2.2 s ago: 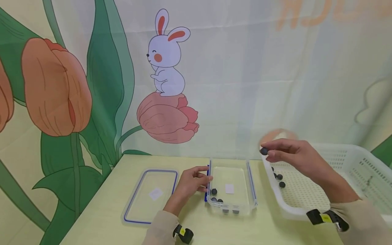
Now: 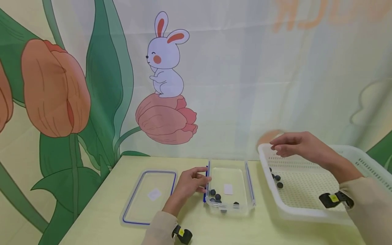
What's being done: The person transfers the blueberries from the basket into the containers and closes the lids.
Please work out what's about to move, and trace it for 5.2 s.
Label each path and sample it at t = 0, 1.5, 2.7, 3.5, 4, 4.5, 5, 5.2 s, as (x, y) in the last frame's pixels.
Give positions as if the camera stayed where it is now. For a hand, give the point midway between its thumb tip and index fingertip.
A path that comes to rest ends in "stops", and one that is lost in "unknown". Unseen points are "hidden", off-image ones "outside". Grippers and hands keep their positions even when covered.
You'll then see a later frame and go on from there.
blueberry: (277, 178) (277, 178) (270, 156) (241, 189) hidden hidden hidden hidden
right hand: (268, 146) (271, 174) (266, 153) (237, 184) (235, 188) (241, 178) (267, 147) (274, 142)

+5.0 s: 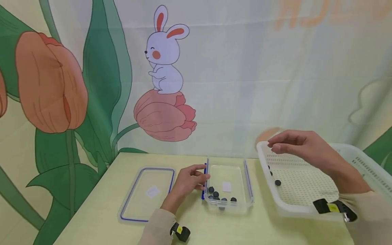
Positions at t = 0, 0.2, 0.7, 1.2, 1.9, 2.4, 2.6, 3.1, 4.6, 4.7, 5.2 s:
blueberry: (278, 182) (278, 182) (278, 182) (278, 182) (278, 172) (279, 146) (276, 148) (253, 172) (242, 208) stops
right hand: (266, 145) (274, 140) (274, 159) (271, 173) (270, 167) (274, 144) (271, 145) (250, 168) (236, 181) (239, 176) (264, 145)

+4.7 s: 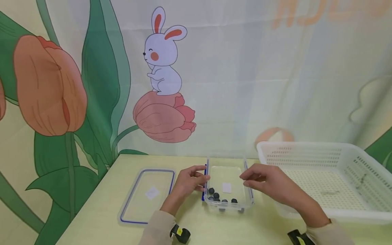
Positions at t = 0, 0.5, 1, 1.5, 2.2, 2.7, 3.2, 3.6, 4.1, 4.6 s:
blueberry: (271, 174) (271, 174) (271, 174) (271, 174) (272, 172) (274, 156) (274, 145) (261, 163) (245, 179) (236, 195)
right hand: (239, 177) (264, 146) (270, 147) (268, 164) (265, 169) (268, 153) (269, 143) (257, 159) (241, 175) (231, 191)

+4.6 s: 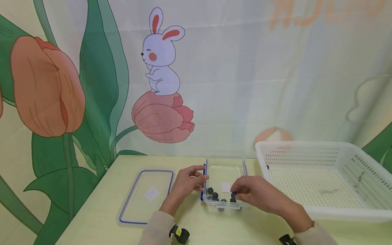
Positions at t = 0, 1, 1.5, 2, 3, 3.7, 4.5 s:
blueberry: (268, 167) (268, 167) (268, 167) (268, 167) (268, 168) (271, 171) (272, 143)
right hand: (229, 191) (239, 178) (266, 142) (271, 146) (264, 165) (265, 168) (266, 142)

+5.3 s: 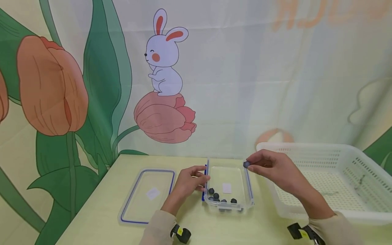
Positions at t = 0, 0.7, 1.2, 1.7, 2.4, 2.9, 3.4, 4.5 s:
blueberry: (247, 164) (228, 190) (229, 197) hidden hidden hidden hidden hidden
left hand: (207, 169) (206, 169) (204, 169) (204, 169) (202, 168) (194, 161) (184, 156) (136, 176)
right hand: (244, 163) (225, 186) (226, 193) (226, 190) (224, 184) (218, 179) (208, 174) (169, 187)

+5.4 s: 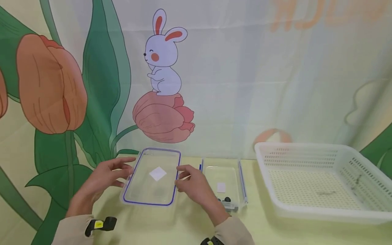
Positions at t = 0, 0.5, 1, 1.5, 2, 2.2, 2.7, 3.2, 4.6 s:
clear lid with blue seal: (155, 176) (188, 160) (217, 156) (227, 145) (225, 165) (224, 170) (222, 175) (214, 178) (207, 178)
clear container with blue clips: (223, 186) (223, 186) (223, 186) (223, 186) (223, 186) (223, 186) (223, 186) (214, 188) (207, 188)
left hand: (140, 160) (165, 149) (193, 146) (202, 146) (202, 153) (202, 158) (202, 163) (196, 166) (188, 166)
right hand: (177, 171) (210, 153) (238, 148) (245, 146) (241, 153) (240, 158) (237, 164) (230, 167) (227, 166)

